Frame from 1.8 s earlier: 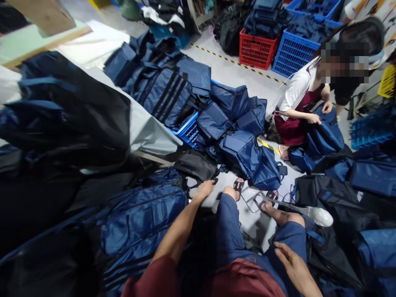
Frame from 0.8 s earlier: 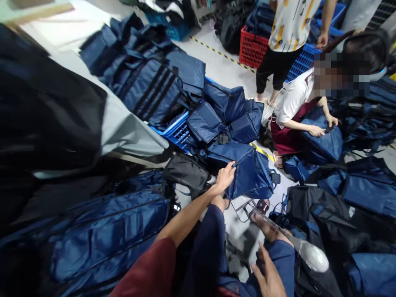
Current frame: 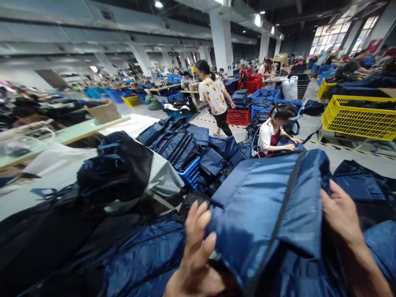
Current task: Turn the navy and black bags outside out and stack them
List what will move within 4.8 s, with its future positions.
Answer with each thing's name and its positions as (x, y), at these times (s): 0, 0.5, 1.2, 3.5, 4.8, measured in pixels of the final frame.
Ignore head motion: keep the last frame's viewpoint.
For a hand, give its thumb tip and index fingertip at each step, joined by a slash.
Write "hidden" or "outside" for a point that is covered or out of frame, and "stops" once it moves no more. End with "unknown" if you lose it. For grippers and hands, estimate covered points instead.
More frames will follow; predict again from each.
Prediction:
navy and black bag: (269, 219) (296, 236) (309, 248) (289, 214) (273, 222)
left hand: (241, 271)/(211, 237) (278, 194)/(286, 182) (313, 170)/(311, 167) (349, 211)/(341, 201) (264, 215)/(273, 191)
right hand: (307, 185)/(306, 179) (327, 190)/(325, 188) (374, 232)/(363, 202) unknown

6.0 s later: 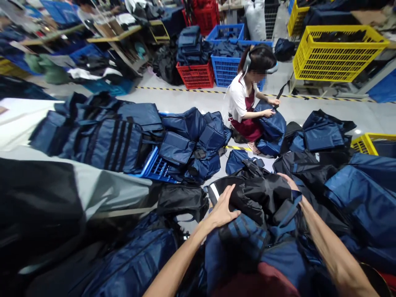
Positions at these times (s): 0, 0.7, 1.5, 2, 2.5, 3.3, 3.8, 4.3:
navy and black bag: (255, 210) (250, 205) (253, 200) (251, 195) (254, 203) (252, 207) (259, 225) (262, 216)
left hand: (238, 212)/(234, 186) (232, 197)/(239, 188) (237, 208)/(245, 187) (244, 216)/(245, 200) (262, 182)/(259, 174) (233, 216)/(228, 212) (215, 238)/(213, 235) (230, 232)/(231, 237)

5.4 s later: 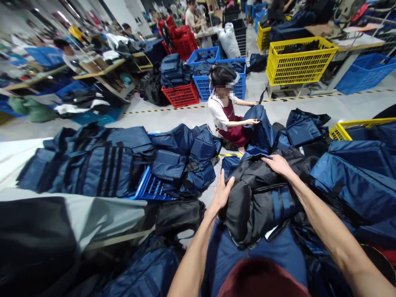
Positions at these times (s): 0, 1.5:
left hand: (232, 177)/(223, 169) (220, 209)/(220, 199)
right hand: (260, 158)/(263, 164) (278, 182)/(271, 187)

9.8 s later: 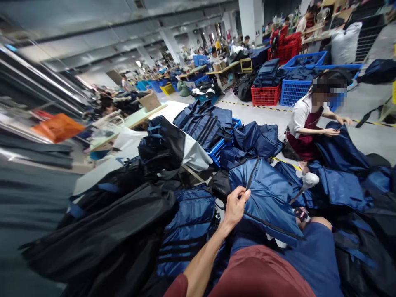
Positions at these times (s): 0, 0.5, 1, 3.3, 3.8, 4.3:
navy and black bag: (265, 198) (268, 201) (263, 208) (299, 194) (308, 193) (316, 192)
left hand: (251, 188)/(248, 197) (251, 191)/(248, 199) (238, 172)/(233, 178) (280, 147)/(280, 139) unknown

